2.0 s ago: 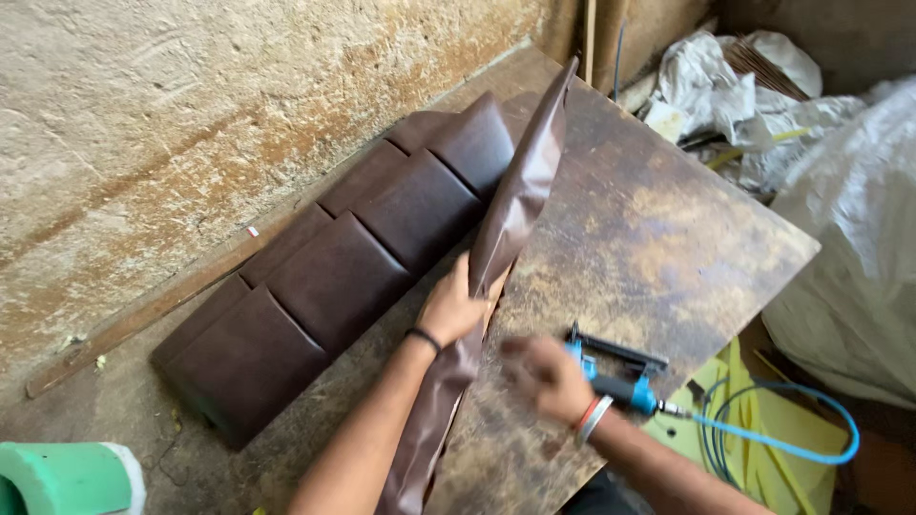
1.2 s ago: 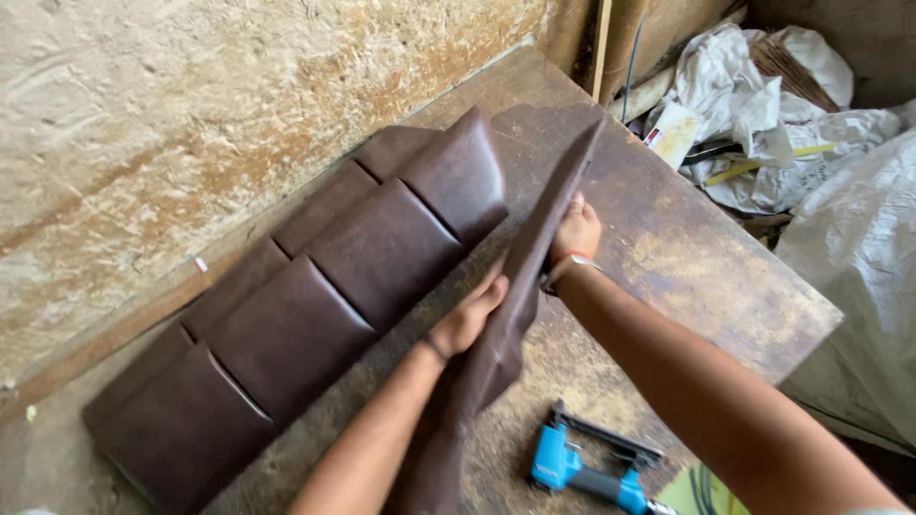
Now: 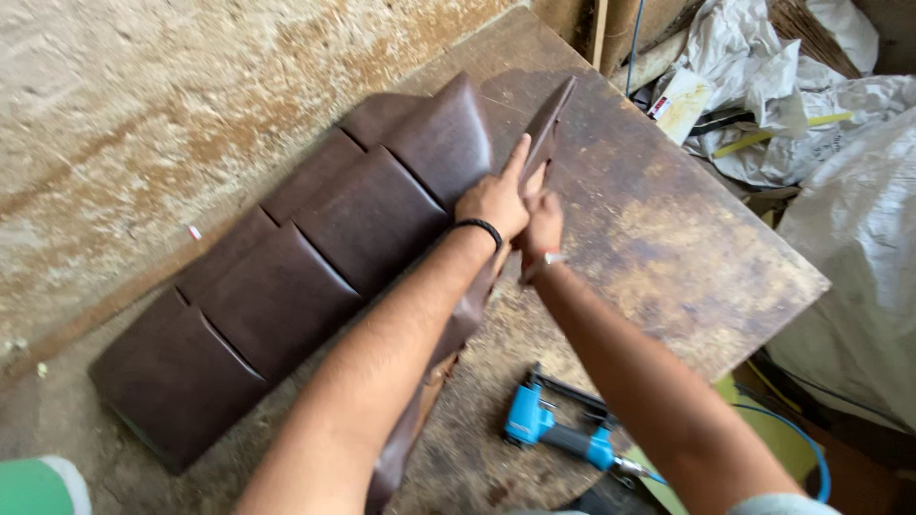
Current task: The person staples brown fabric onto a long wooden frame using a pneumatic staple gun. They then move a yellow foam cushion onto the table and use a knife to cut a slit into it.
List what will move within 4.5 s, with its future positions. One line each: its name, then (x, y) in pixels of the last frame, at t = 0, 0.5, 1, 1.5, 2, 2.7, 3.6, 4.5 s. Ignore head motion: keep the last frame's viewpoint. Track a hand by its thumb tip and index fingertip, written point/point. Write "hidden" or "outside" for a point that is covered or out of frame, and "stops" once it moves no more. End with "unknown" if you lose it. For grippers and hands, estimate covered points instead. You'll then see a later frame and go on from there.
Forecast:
long wooden frame with brown fabric: (444, 358) (445, 355) (456, 325) (443, 333) (438, 353) (429, 390) (409, 390) (408, 395)
blue pneumatic staple gun: (561, 422) (558, 412) (604, 189) (569, 193) (556, 227) (589, 300) (589, 300) (554, 277)
left hand: (530, 196)/(522, 130) (510, 192)/(514, 123) (503, 193)/(506, 121) (484, 207)/(494, 130) (486, 222)/(500, 133) (523, 250)/(502, 202) (469, 265)/(449, 224) (445, 273)/(442, 205)
right hand: (527, 174)/(521, 189) (540, 441)/(549, 396) (584, 204)/(589, 180) (555, 211)/(561, 193) (540, 242)/(554, 238) (530, 245)/(505, 243) (496, 226)/(481, 234) (564, 296)/(580, 263)

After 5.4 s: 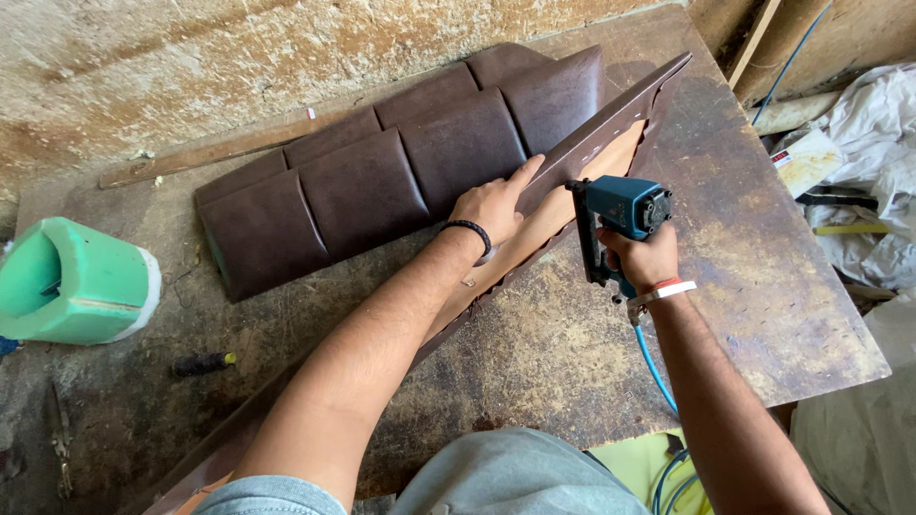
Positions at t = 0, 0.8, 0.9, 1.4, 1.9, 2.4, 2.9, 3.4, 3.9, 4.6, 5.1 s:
long wooden frame with brown fabric: (447, 312) (447, 312) (447, 315) (444, 323) (417, 343) (412, 339) (413, 345) (358, 358) (339, 359) (319, 391) (319, 391)
blue pneumatic staple gun: (618, 222) (614, 214) (602, 221) (568, 255) (558, 285) (520, 306) (559, 323) (513, 319) (436, 358) (367, 388) (293, 385)
left hand: (519, 217)/(539, 152) (519, 223)/(539, 156) (514, 223)/(537, 158) (504, 240)/(533, 167) (494, 261)/(496, 208) (497, 250)/(497, 208) (487, 258)/(482, 223) (294, 378)/(247, 369) (310, 320)/(284, 319) (352, 414)/(334, 351) (247, 443)/(266, 444)
right hand: (603, 235)/(608, 225) (595, 230)/(600, 225) (590, 238)/(594, 230) (563, 275)/(573, 268) (544, 306)/(551, 294) (515, 332)/(534, 337) (546, 330)/(549, 318) (499, 330)/(494, 316) (428, 360)/(425, 344) (368, 377)/(364, 365) (298, 369)/(293, 361)

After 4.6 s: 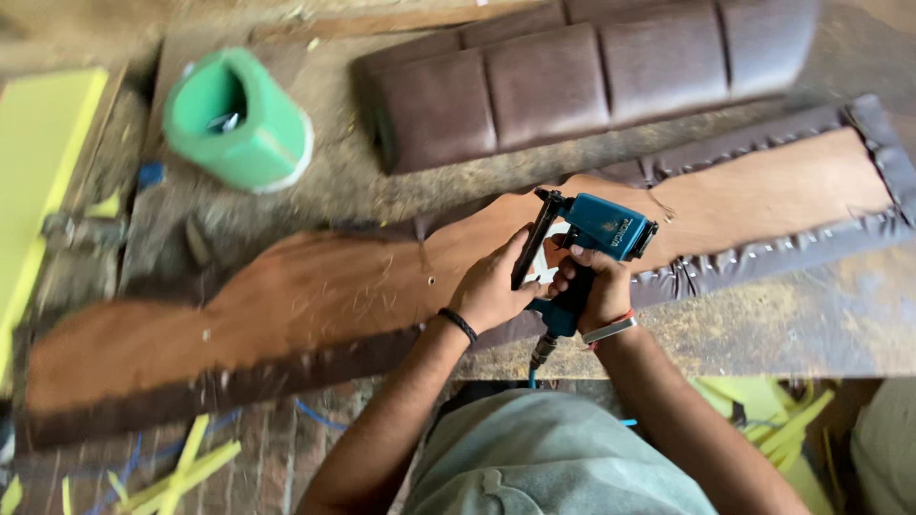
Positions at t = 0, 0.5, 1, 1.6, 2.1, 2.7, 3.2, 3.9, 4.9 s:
blue pneumatic staple gun: (580, 257) (477, 248) (363, 238) (377, 250) (378, 249) (429, 273) (581, 323) (476, 280) (473, 301)
strip of staples: hidden hidden hidden hidden (221, 140) (378, 269) hidden hidden hidden
dark thread spool with yellow core: (352, 229) (352, 229) (352, 229) (352, 229) (352, 229) (352, 229) (352, 229) (352, 229) (335, 151)
left hand: (540, 286)/(530, 222) (415, 299)/(424, 307) (312, 281)/(320, 278) (258, 128)/(253, 122) (192, 130)/(192, 120) (373, 255)/(372, 239) (508, 323)/(508, 280) (438, 264)/(470, 309) (361, 165)/(336, 148)
right hand: (577, 249)/(560, 241) (493, 232)/(475, 228) (395, 226)/(391, 231) (399, 243)/(401, 254) (396, 244)/(400, 254) (463, 268)/(456, 278) (612, 309)/(579, 309) (504, 281)/(492, 282) (475, 310)/(484, 311)

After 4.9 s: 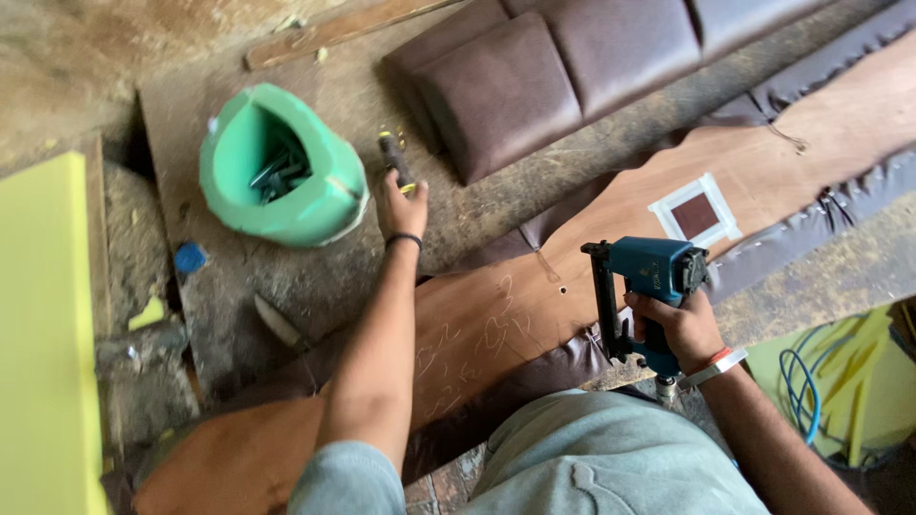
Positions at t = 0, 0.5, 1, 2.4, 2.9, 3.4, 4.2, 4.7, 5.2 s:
long wooden frame with brown fabric: (551, 286) (600, 269) (724, 269) (884, 173) (891, 184) (897, 203) (887, 190) (855, 195) (848, 199)
blue pneumatic staple gun: (644, 293) (713, 318) (811, 304) outside outside outside outside outside outside
left hand: (425, 171)/(391, 159) (585, 244)/(552, 206) (643, 289)/(602, 245) (805, 209)/(806, 140) (856, 221)/(838, 139) outside outside (883, 120)/outside (867, 110)/outside
right hand: (630, 299)/(635, 296) (690, 307)/(699, 315) (784, 292)/(789, 300) outside outside/(904, 141) outside outside (904, 124)/(898, 137) outside

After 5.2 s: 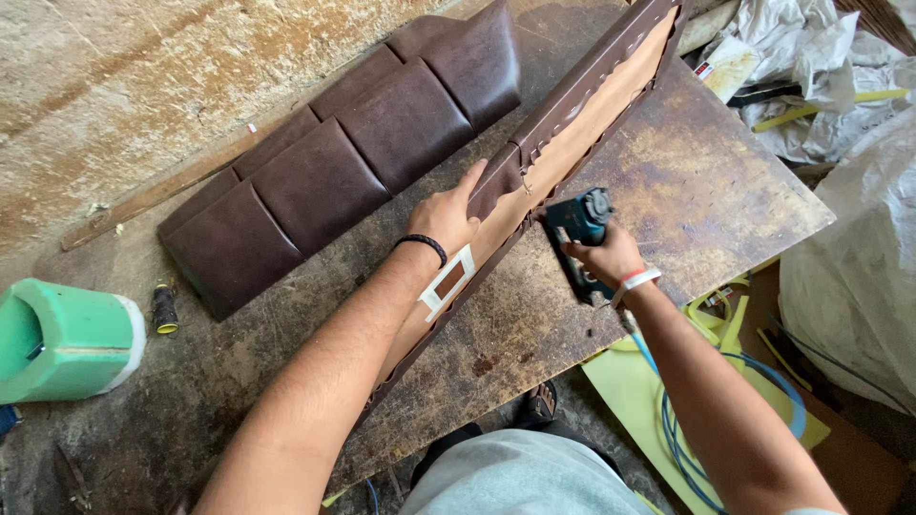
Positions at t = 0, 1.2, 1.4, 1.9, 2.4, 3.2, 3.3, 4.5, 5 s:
long wooden frame with brown fabric: (429, 308) (431, 310) (443, 297) (471, 285) (455, 303) (437, 280) (433, 282) (426, 289) (432, 278)
blue pneumatic staple gun: (580, 240) (548, 248) (595, 258) (598, 275) (598, 275) (595, 263) (593, 259) (483, 248) (551, 259)
left hand: (473, 223)/(480, 158) (464, 231)/(470, 170) (475, 212)/(483, 155) (507, 222)/(508, 189) (565, 210)/(567, 155) (455, 234)/(459, 165) (453, 234)/(457, 165) (438, 239)/(447, 159) (467, 235)/(460, 171)
right hand: (565, 247)/(581, 228) (537, 267)/(554, 250) (560, 271)/(579, 239) (538, 210)/(511, 206) (531, 215)/(517, 216) (559, 268)/(617, 227) (567, 276)/(614, 228) (488, 264)/(497, 259) (519, 266)/(541, 240)

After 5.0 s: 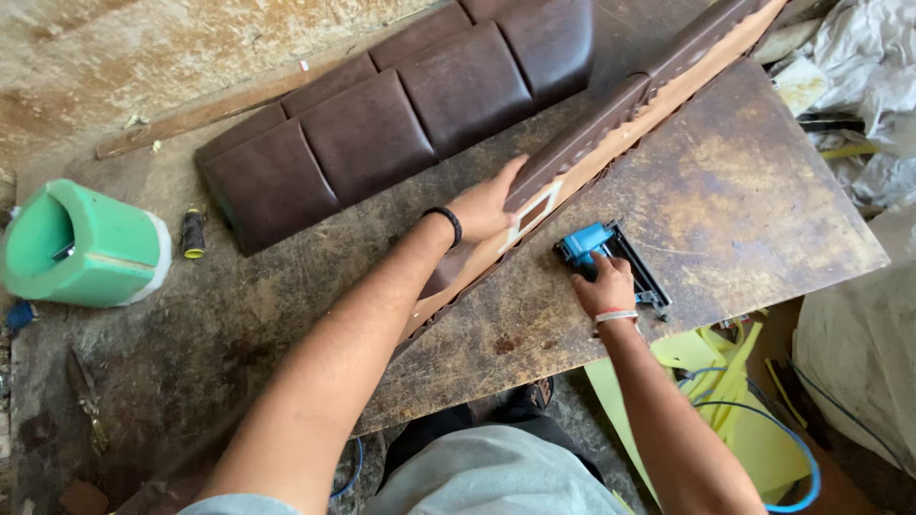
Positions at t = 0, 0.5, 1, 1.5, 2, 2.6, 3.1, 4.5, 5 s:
long wooden frame with brown fabric: (472, 257) (464, 324) (453, 310) (449, 290) (446, 279) (443, 287) (404, 317) (471, 235) (540, 201)
blue pneumatic staple gun: (601, 260) (604, 284) (604, 284) (604, 284) (554, 267) (498, 279) (456, 317) (602, 269) (619, 295)
left hand: (516, 221)/(522, 153) (462, 291)/(482, 257) (519, 266)/(532, 205) (460, 260)/(475, 193) (445, 253)/(462, 187) (440, 259)/(470, 186) (387, 325)/(420, 244) (443, 247)/(445, 219) (576, 176)/(570, 123)
right hand: (562, 261)/(588, 239) (539, 276)/(521, 267) (526, 273)/(508, 270) (546, 254)/(563, 249) (542, 274)/(556, 265) (491, 292)/(504, 276) (454, 335)/(473, 339) (580, 272)/(592, 239) (550, 209)/(518, 228)

